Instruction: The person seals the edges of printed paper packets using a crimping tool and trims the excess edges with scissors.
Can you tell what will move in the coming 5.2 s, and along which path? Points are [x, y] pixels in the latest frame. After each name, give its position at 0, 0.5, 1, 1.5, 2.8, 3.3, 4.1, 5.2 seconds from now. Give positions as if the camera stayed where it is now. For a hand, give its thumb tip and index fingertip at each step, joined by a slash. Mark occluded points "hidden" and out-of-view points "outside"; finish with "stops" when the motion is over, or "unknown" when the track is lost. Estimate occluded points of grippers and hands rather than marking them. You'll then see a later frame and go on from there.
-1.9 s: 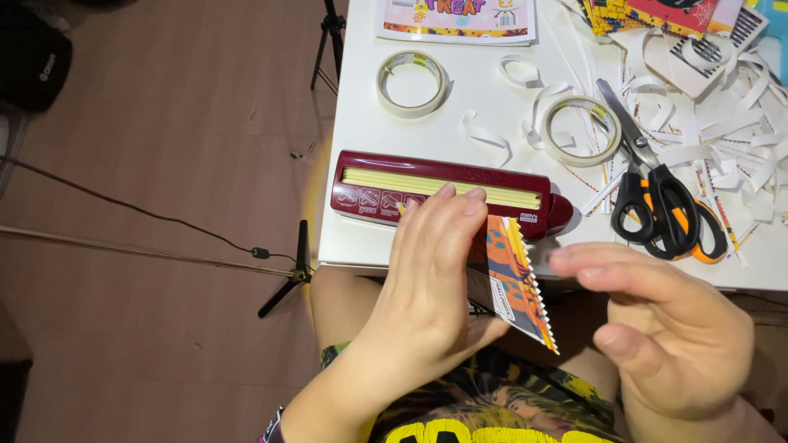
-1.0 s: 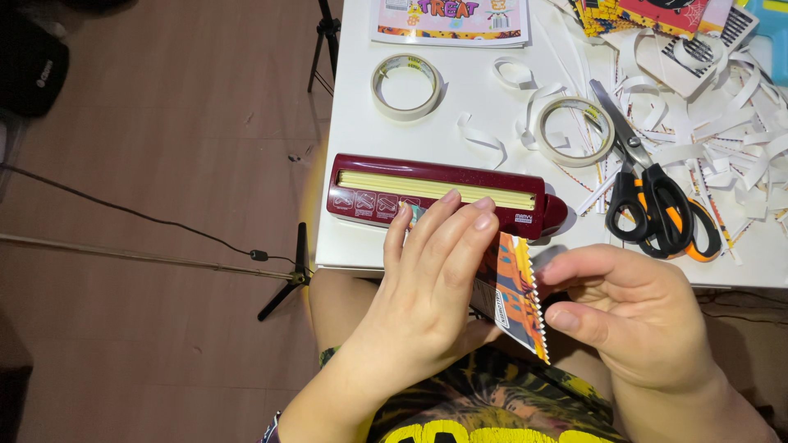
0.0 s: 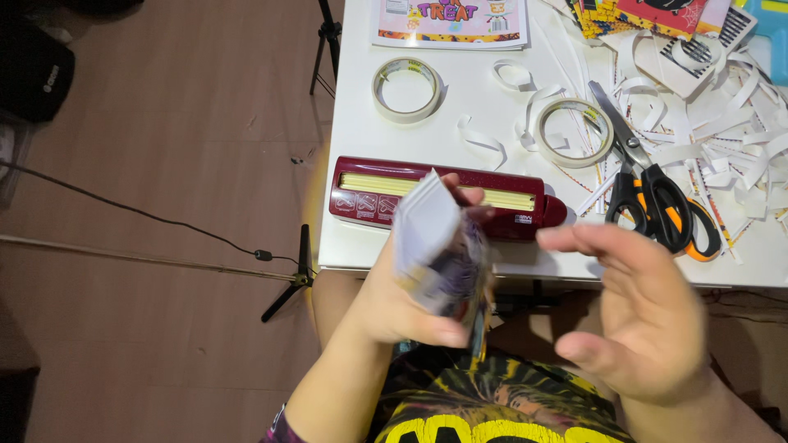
dark Trick or Treat paper packet: [446, 261] [419, 240] [481, 288] [486, 303] [521, 319] [447, 251] [505, 293] [516, 293]
left hand: [454, 340]/[451, 180] [341, 230]/[468, 170] [438, 270]/[533, 269] [447, 286]/[535, 284] [449, 394]/[503, 268] [397, 306]/[503, 240] [440, 321]/[544, 310] [482, 331]/[473, 236]
right hand: [567, 346]/[585, 228] [498, 329]/[521, 238] [517, 271]/[518, 235] [518, 278]/[520, 269] [620, 376]/[646, 324] [610, 312]/[617, 265] [537, 254]/[551, 240] [595, 304]/[599, 316]

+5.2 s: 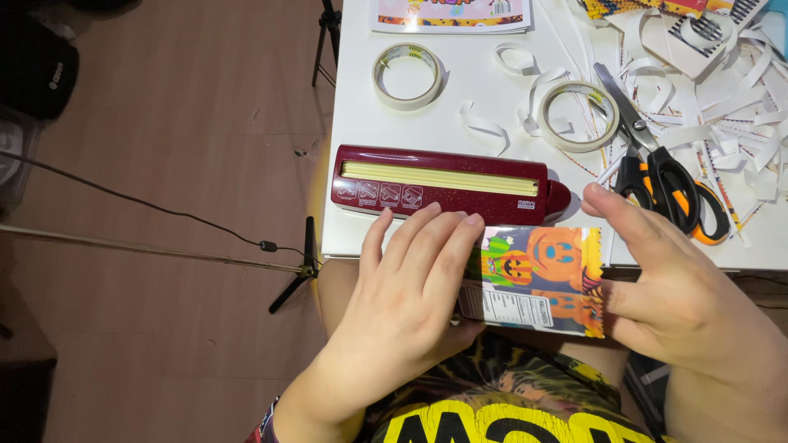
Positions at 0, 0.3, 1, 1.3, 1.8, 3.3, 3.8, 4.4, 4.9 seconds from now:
dark Trick or Treat paper packet: [517, 278] [514, 289] [503, 267] [525, 275] [540, 308] [537, 188] [539, 121] outside outside
left hand: [483, 316]/[473, 221] [493, 339]/[469, 222] [423, 285]/[552, 256] [460, 309]/[568, 294] [493, 366]/[542, 269] [465, 227]/[449, 218] [543, 185]/[531, 172] [406, 249]/[401, 230] [426, 239]/[426, 227]
right hand: [597, 288]/[602, 300] [632, 353]/[649, 358] [576, 264]/[567, 176] [551, 242]/[600, 153] [588, 263]/[589, 238] [655, 180]/[666, 133] [545, 205]/[552, 165] outside [495, 237]/[495, 146]

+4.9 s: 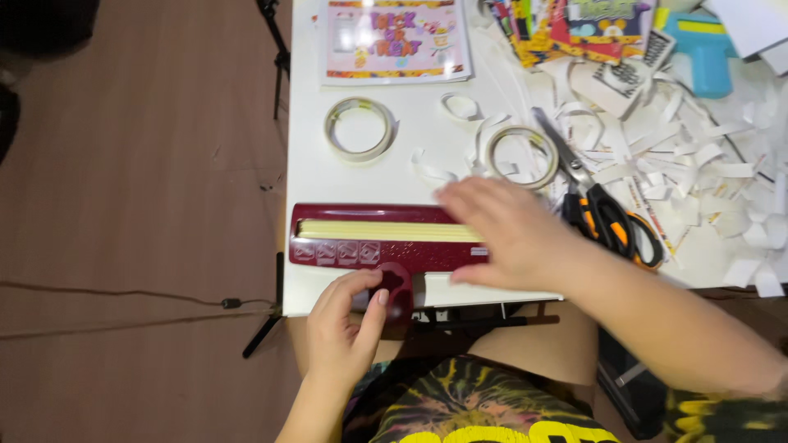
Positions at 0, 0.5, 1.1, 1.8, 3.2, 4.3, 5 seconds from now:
maroon paper crimping tool: [394, 239] [441, 213] [617, 151] [610, 157] [566, 158] stops
roll of white tape: [358, 128] [358, 128] [358, 128] [352, 124] [309, 113] stops
pink Trick or Treat printed sheet: [394, 38] [394, 38] [394, 38] [394, 38] [366, 80] [370, 210] [367, 218]
left hand: [380, 295]/[379, 280] [379, 298]/[376, 280] [491, 227]/[452, 168] [380, 149]/[378, 135] [320, 131]/[322, 114] [432, 294]/[392, 228] [315, 253]/[276, 219]
right hand: [448, 283]/[439, 197] [485, 262]/[472, 170] [642, 203]/[649, 130] [624, 196]/[646, 123] [385, 82]/[380, 85] [404, 266]/[408, 215] [417, 249]/[425, 209]

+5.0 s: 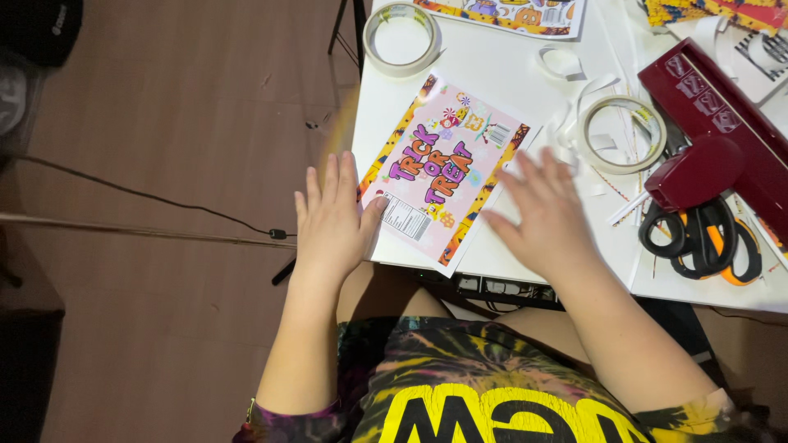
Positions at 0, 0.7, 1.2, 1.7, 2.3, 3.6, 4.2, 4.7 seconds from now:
pink Trick or Treat printed sheet: [438, 171] [408, 149] [430, 183] [482, 155] [430, 177] [471, 209] [469, 201] [464, 204]
left hand: [383, 198]/[346, 155] [333, 206]/[325, 208] [399, 233]/[390, 219] [398, 243]/[344, 200] [359, 220]/[277, 208] [458, 274]/[444, 237] [392, 184]/[400, 157] [433, 208]/[426, 159]
right hand: [487, 213]/[503, 172] [534, 199]/[547, 174] [443, 266]/[464, 211] [560, 200]/[542, 167] [490, 251]/[496, 206] [440, 203]/[441, 171] stops

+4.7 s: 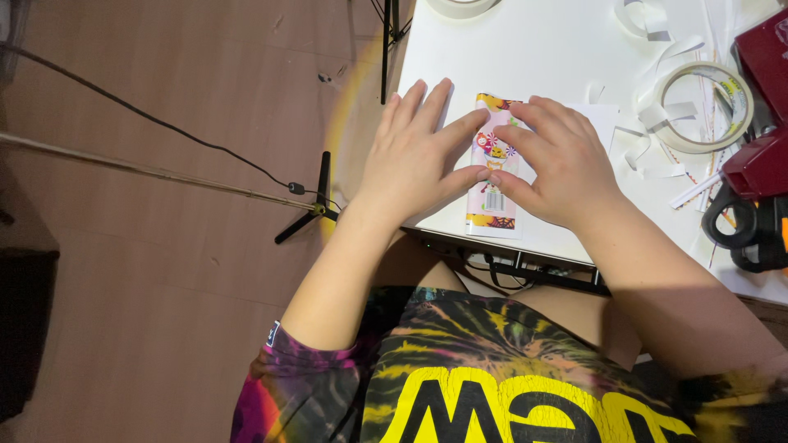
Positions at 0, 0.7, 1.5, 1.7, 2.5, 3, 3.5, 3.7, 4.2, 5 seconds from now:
left hand: [489, 170]/[486, 113] [482, 197]/[473, 126] [480, 184]/[479, 140] [486, 178]/[481, 143] [483, 183]/[494, 119] [482, 114]/[496, 80] [499, 130]/[503, 84] [493, 174]/[495, 109] [481, 175]/[490, 105] [492, 139]/[485, 100]
right hand: [492, 173]/[500, 132] [491, 176]/[490, 134] [491, 172]/[494, 135] [499, 162]/[509, 135] [507, 158]/[515, 133] [505, 159]/[511, 133] [506, 161]/[510, 135] [501, 162]/[510, 131] [494, 168]/[503, 136] [493, 165]/[502, 132]

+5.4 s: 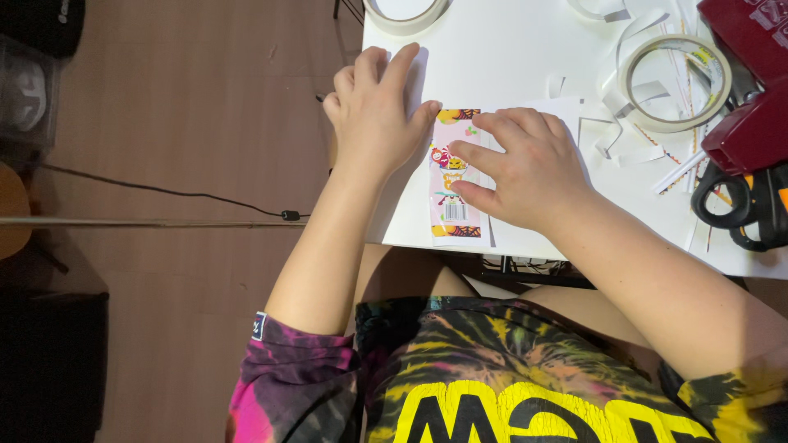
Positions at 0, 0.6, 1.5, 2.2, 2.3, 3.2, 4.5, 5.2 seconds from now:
left hand: [435, 106]/[413, 51] [437, 218]/[397, 150] [443, 215]/[439, 159] [443, 215]/[440, 154] [446, 214]/[445, 150] [461, 190]/[456, 123] [439, 122]/[417, 87] [443, 207]/[440, 162]
right hand: [454, 183]/[456, 150] [465, 172]/[453, 151] [455, 192]/[456, 145] [459, 183]/[470, 143] [459, 184]/[469, 143] [460, 175]/[471, 126] [462, 183]/[471, 131] [462, 188]/[471, 133]

